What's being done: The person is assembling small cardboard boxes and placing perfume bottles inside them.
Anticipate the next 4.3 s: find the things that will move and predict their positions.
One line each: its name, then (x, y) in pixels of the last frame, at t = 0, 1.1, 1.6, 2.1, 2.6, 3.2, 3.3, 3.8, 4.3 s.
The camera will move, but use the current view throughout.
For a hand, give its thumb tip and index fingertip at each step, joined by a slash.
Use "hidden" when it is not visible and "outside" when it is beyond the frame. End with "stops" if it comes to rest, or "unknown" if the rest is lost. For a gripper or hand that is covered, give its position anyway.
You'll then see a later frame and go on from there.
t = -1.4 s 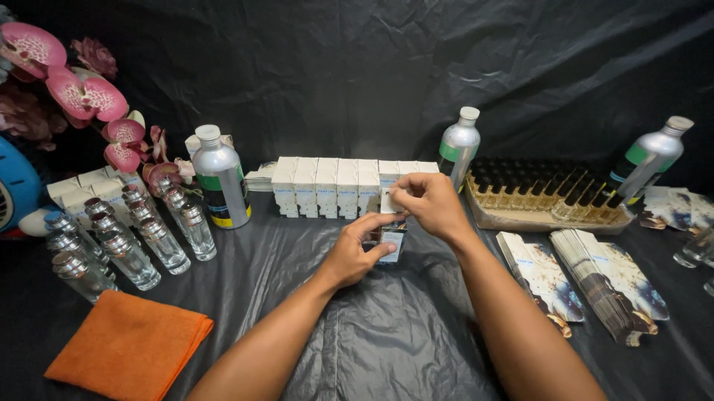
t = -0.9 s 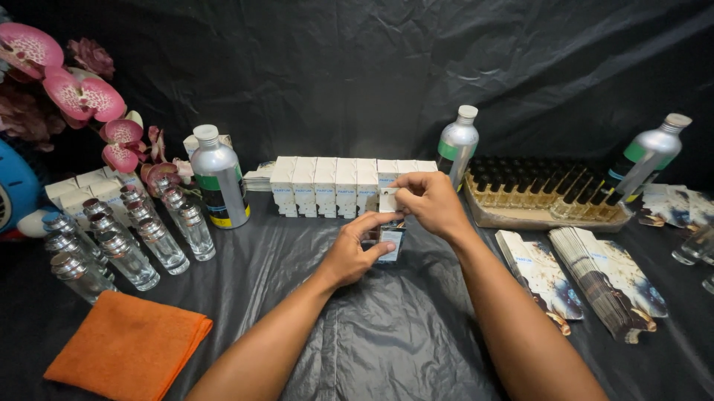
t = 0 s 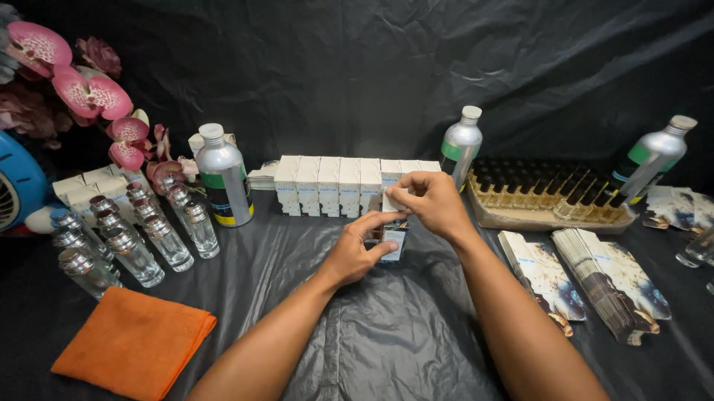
left hand: (401, 244)/(404, 214) (403, 244)/(406, 215) (403, 245)/(406, 215) (402, 244)/(407, 214) (399, 243)/(398, 216) (397, 241)/(374, 213) (397, 242)/(375, 214) (393, 235)/(379, 212) (402, 244)/(390, 210)
right hand: (393, 189)/(392, 188) (393, 191)/(391, 189) (403, 192)/(393, 188) (394, 192)/(393, 191) (400, 201)/(394, 187) (393, 220)/(398, 214) (393, 218)/(399, 214) (407, 233)/(398, 214) (410, 232)/(408, 212)

